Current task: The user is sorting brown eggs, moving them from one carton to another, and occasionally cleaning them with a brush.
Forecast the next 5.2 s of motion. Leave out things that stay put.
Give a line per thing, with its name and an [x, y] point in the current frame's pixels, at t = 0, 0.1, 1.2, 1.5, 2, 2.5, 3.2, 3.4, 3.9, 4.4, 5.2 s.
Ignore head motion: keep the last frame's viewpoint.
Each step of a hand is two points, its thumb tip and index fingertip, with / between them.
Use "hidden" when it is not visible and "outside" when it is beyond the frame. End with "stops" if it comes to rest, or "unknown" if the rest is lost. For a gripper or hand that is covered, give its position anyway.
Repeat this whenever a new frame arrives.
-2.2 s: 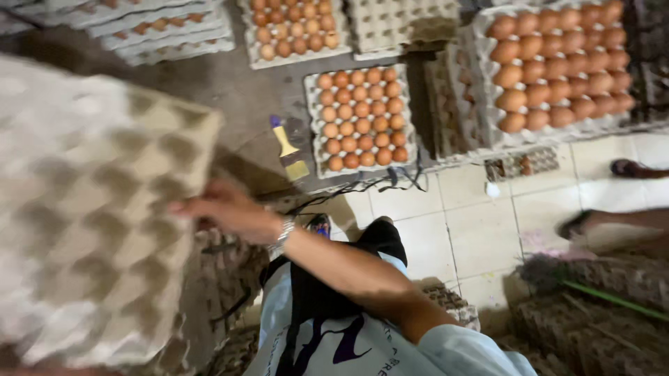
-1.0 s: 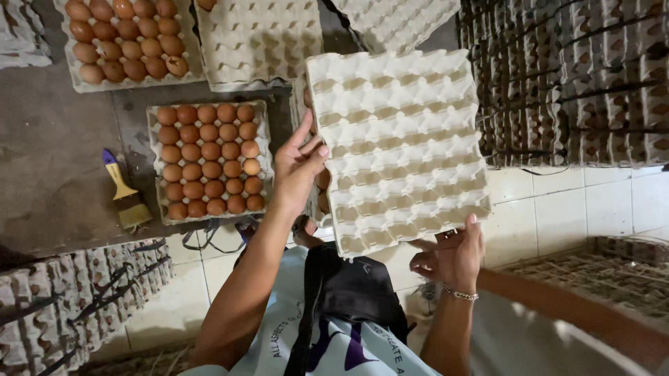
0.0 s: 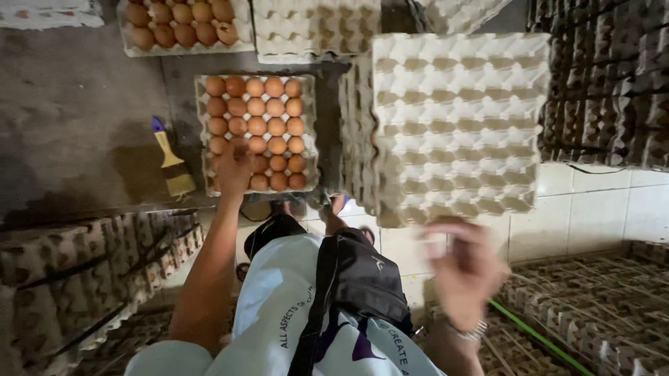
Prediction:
brown egg: [216, 107] [216, 107] [215, 106] [206, 110] [210, 127] [214, 145] [307, 144] [395, 123] [378, 108] [453, 199] [410, 217]
brown egg: [256, 107] [256, 107] [256, 107] [256, 107] [259, 106] [209, 167] [294, 180] [315, 164] [367, 124] [421, 82] [410, 93]
brown egg: [294, 107] [294, 107] [308, 120] [310, 125] [312, 132] [351, 149] [444, 191] [435, 174] [413, 153] stops
brown egg: [275, 107] [275, 107] [275, 107] [276, 106] [307, 105] [353, 120] [466, 156] [454, 144] [419, 183] [411, 184] [411, 184]
brown egg: [295, 126] [295, 126] [295, 126] [295, 126] [295, 126] [296, 126] [423, 160] [417, 150] [413, 121] stops
left hand: [252, 152]/[249, 144] [241, 162]/[237, 157] [226, 111]/[210, 95] [202, 92]/[209, 94] [269, 117]/[258, 106] [206, 142]/[217, 157] [308, 159]/[300, 125] [402, 148]/[397, 112] [386, 83]/[386, 75] [432, 92]/[444, 71] [236, 197]/[230, 188]
right hand: [428, 243]/[432, 235] [315, 236]/[314, 215] [310, 115]/[311, 108] [282, 118]/[279, 106] [313, 107]/[314, 97] [290, 137]/[303, 116] [411, 171]/[449, 162] [412, 167]/[434, 152] [407, 207]/[424, 176] [445, 219]/[462, 193] [415, 215]/[421, 217]

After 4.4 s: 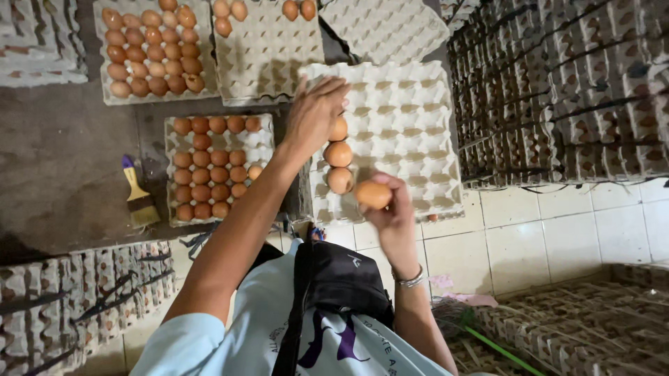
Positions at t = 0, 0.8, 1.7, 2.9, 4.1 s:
brown egg: [373, 194] [344, 216] stops
brown egg: [221, 209] [221, 209] [223, 208] hidden [254, 208]
brown egg: [245, 203] [245, 203] hidden [256, 209] [264, 184]
brown egg: hidden hidden hidden [232, 210] [225, 196]
brown egg: [185, 212] hidden [158, 212] hidden [184, 227]
brown egg: [203, 211] [203, 211] [203, 211] [203, 211] [169, 204]
left hand: [348, 109]/[355, 92] [194, 223]/[188, 215] [158, 210]/[158, 202] [161, 217]/[159, 206] [188, 205]/[164, 197]
right hand: [365, 211]/[377, 185] [342, 211]/[346, 211] [227, 220]/[228, 203] [251, 210]/[253, 198] [224, 212]/[265, 190]

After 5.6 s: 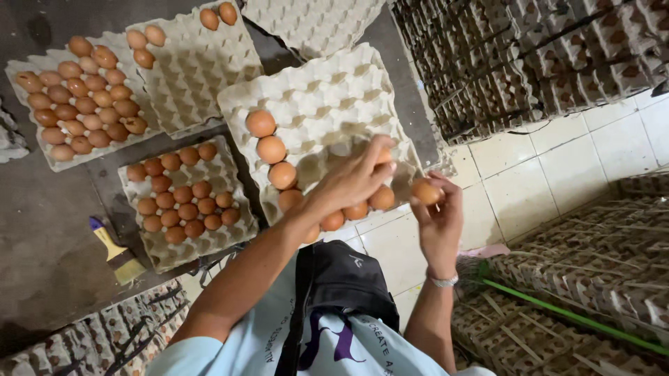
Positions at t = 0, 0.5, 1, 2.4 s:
brown egg: [425, 192] [401, 188] stops
brown egg: [383, 158] [397, 161] [396, 168] [396, 168]
left hand: [395, 182]/[396, 157] [401, 159]/[409, 157] [414, 146]/[420, 131] [148, 191]/[149, 173]
right hand: [412, 205]/[435, 188] [423, 192]/[430, 190] [408, 174]/[416, 163] [197, 172]/[197, 159]

